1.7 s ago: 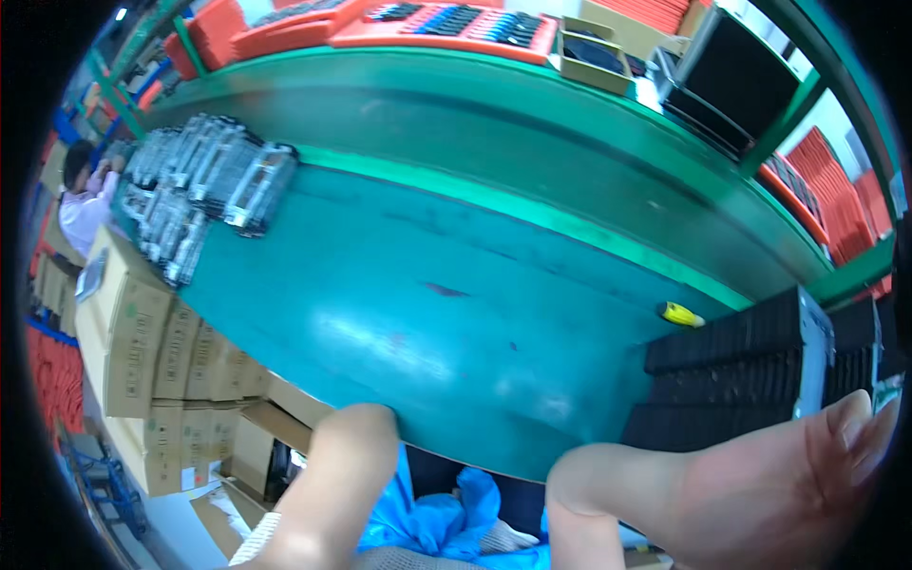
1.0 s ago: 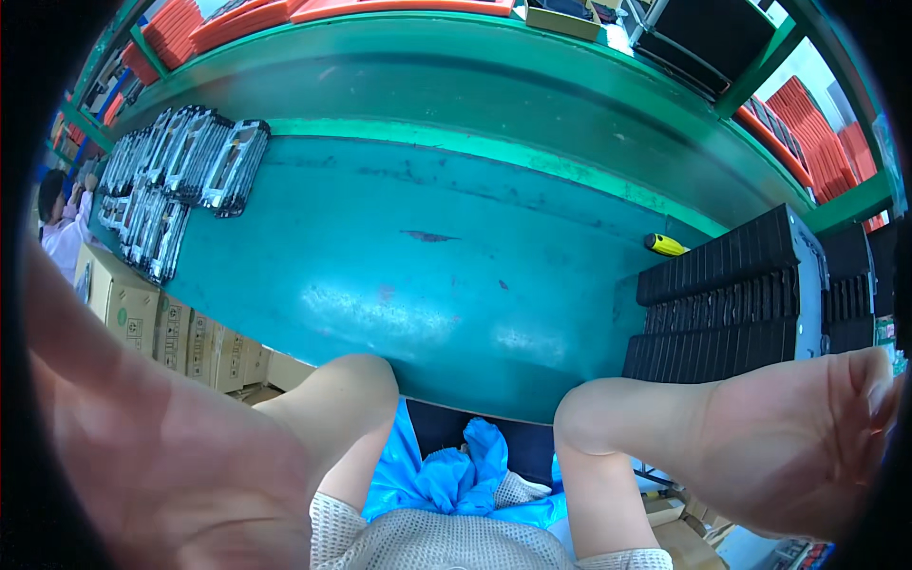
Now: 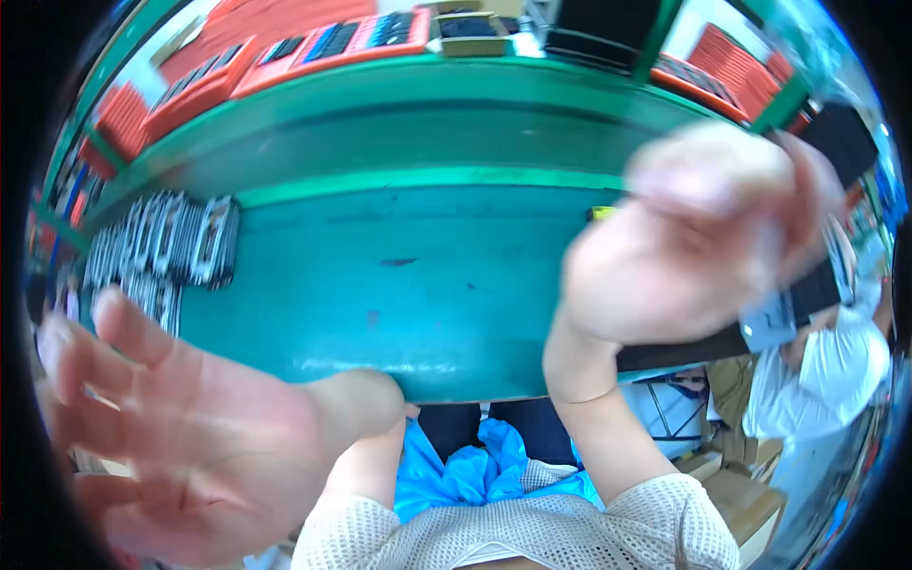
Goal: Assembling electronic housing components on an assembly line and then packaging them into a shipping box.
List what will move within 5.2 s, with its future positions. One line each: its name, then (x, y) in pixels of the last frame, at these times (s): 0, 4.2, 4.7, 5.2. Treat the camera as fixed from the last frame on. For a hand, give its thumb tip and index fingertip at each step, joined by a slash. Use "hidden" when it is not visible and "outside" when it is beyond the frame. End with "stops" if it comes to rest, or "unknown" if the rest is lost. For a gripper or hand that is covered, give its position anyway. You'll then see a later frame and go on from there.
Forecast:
right hand: (762, 257)/(680, 108) (419, 205)/(406, 209) stops

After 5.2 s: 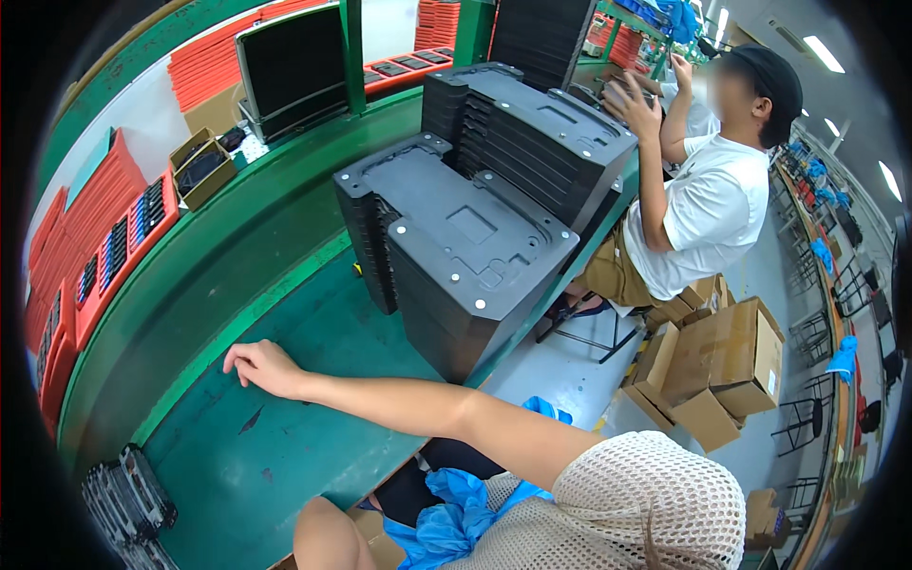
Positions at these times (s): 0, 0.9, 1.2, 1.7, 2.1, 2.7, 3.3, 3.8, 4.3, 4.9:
right hand: (238, 359)/(233, 368) (234, 366)/(227, 375) (232, 360)/(224, 367) (234, 357)/(226, 363) (234, 356)/(226, 362) (239, 356)/(232, 361) (242, 360)/(236, 366) (245, 357)/(237, 365) (242, 362)/(236, 369) (245, 381)/(240, 386)

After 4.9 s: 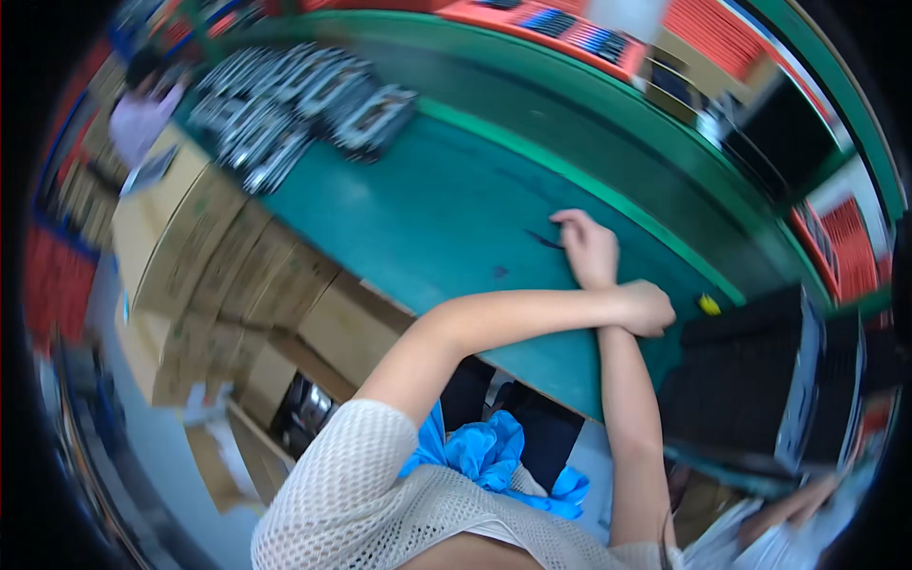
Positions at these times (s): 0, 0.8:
right hand: (574, 222)/(565, 218) (555, 228)/(549, 225)

